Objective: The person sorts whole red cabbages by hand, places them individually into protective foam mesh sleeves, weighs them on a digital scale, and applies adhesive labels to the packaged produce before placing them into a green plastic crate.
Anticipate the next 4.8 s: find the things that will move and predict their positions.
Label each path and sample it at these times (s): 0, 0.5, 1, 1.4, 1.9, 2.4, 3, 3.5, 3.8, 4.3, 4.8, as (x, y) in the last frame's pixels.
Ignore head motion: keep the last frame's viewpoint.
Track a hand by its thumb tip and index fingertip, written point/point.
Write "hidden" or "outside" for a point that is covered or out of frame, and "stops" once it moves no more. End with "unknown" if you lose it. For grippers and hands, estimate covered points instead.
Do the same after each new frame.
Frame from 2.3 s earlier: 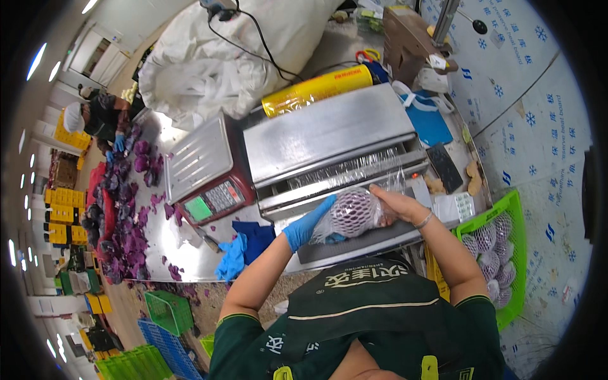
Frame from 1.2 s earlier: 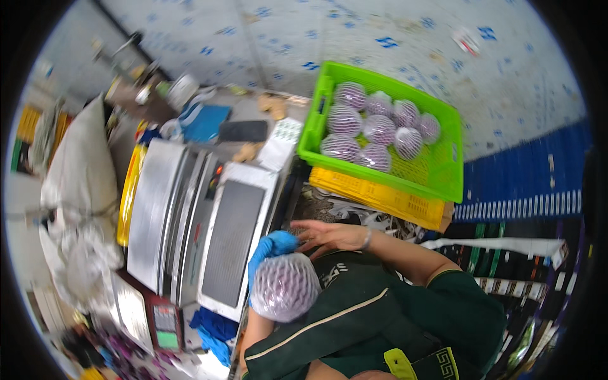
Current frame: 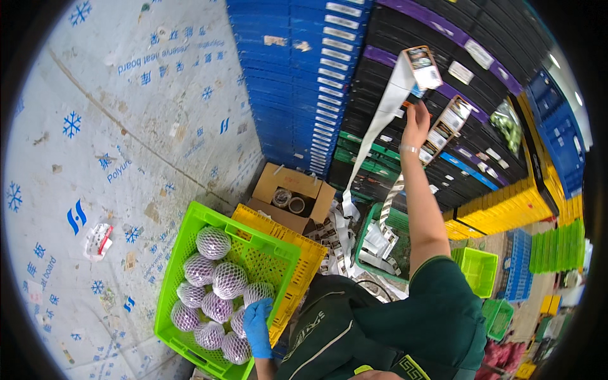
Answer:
long strip of adhesive labels: (439, 139) (430, 138) (313, 339) (314, 349) (334, 319) (296, 339) (305, 337) (298, 365) (293, 337) (310, 341) (293, 358)
black, orange and white label: (459, 111) (459, 105) (300, 339) (296, 366) (258, 297) stops
black, orange and white label: hidden hidden hidden hidden hidden hidden (279, 336) (255, 327) (243, 321) stops
black, orange and white label: hidden hidden hidden hidden hidden hidden hidden hidden (279, 372) (239, 351) (236, 351)
left hand: (262, 305)/(267, 302) (294, 342)/(294, 338) (299, 338)/(304, 331) (298, 364)/(295, 355) (248, 295)/(240, 291) (262, 325)/(263, 305) (264, 348)/(258, 348) (262, 320)/(245, 302) (271, 374)/(272, 359) (231, 353)/(226, 352) (246, 349)/(232, 335)
right hand: (411, 106)/(419, 101) (452, 110)/(450, 115) (313, 347)/(314, 346) (301, 361)/(291, 361) (322, 319)/(320, 318) (283, 337)/(273, 337) (291, 340)/(300, 339) (279, 370)/(271, 369) (257, 346)/(244, 343) (296, 350)/(306, 344) (273, 370)/(264, 369)

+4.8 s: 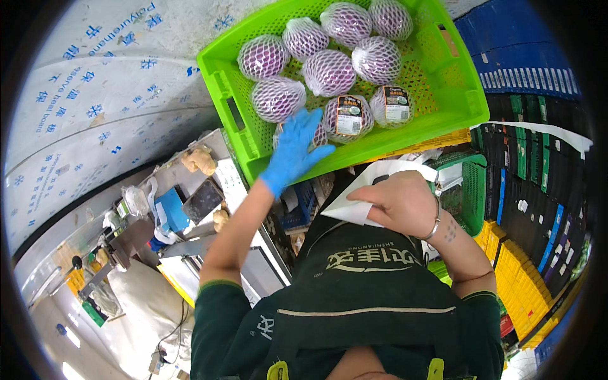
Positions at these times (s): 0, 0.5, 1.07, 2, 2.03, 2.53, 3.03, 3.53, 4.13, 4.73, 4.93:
long strip of adhesive labels: (353, 206) (343, 190) (362, 194) (366, 158) (360, 152) (372, 152) (379, 149) (382, 188) (375, 142) (378, 153) (393, 134)
black, orange and white label: hidden (330, 195) (281, 98) (275, 98) stops
black, orange and white label: hidden hidden hidden (352, 150) (350, 147) (261, 55) stops
black, orange and white label: hidden hidden hidden hidden hidden hidden (368, 149) (327, 71) stops
black, orange and white label: hidden hidden hidden hidden hidden hidden hidden hidden (367, 137) (311, 33) (309, 32)
left hand: (327, 150)/(325, 119) (329, 196)/(325, 191) (286, 110)/(266, 75) (308, 103)/(309, 93) (327, 127)/(328, 117) (259, 62)/(247, 43) (366, 149)/(363, 123) (317, 53)/(303, 35) (371, 146)/(368, 117) (313, 35)/(303, 16) (360, 96)/(359, 60)
right hand: (367, 212)/(355, 200) (349, 188)/(348, 185) (369, 188)/(372, 189) (371, 150)/(369, 154) (371, 152)/(370, 156) (380, 155)/(368, 138) (378, 139)/(380, 129) (388, 188)/(383, 175) (376, 135)/(379, 127) (392, 152)/(379, 136) (403, 138)/(405, 128)

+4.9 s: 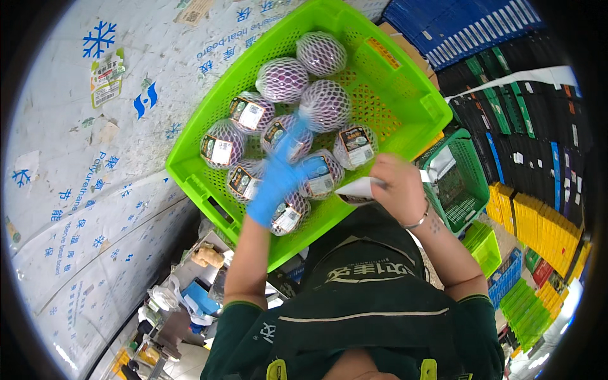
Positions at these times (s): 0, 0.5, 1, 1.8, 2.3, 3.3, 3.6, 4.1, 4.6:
long strip of adhesive labels: (359, 190) (374, 212) (387, 188) (375, 227) (397, 184) (380, 215) (400, 185) (396, 221) (519, 124)
black, orange and white label: (353, 198) (316, 126) (333, 114) (318, 113) stops
black, orange and white label: hidden (372, 220) (333, 160) (275, 82) stops
left hand: (318, 163)/(304, 125) (303, 119)/(299, 118) (358, 128)/(348, 97) (261, 74)/(249, 64) (383, 193)/(390, 175) (336, 60)/(322, 30) (409, 203)/(419, 181) (405, 236)/(403, 225) (430, 179)/(420, 171)
right hand: (370, 188)/(368, 180) (393, 207)/(386, 205) (404, 186)/(403, 177) (398, 215)/(399, 208) (420, 166)/(411, 147) (399, 202)/(389, 195) (437, 166)/(432, 155) (421, 238)/(418, 239) (534, 100)/(533, 97)

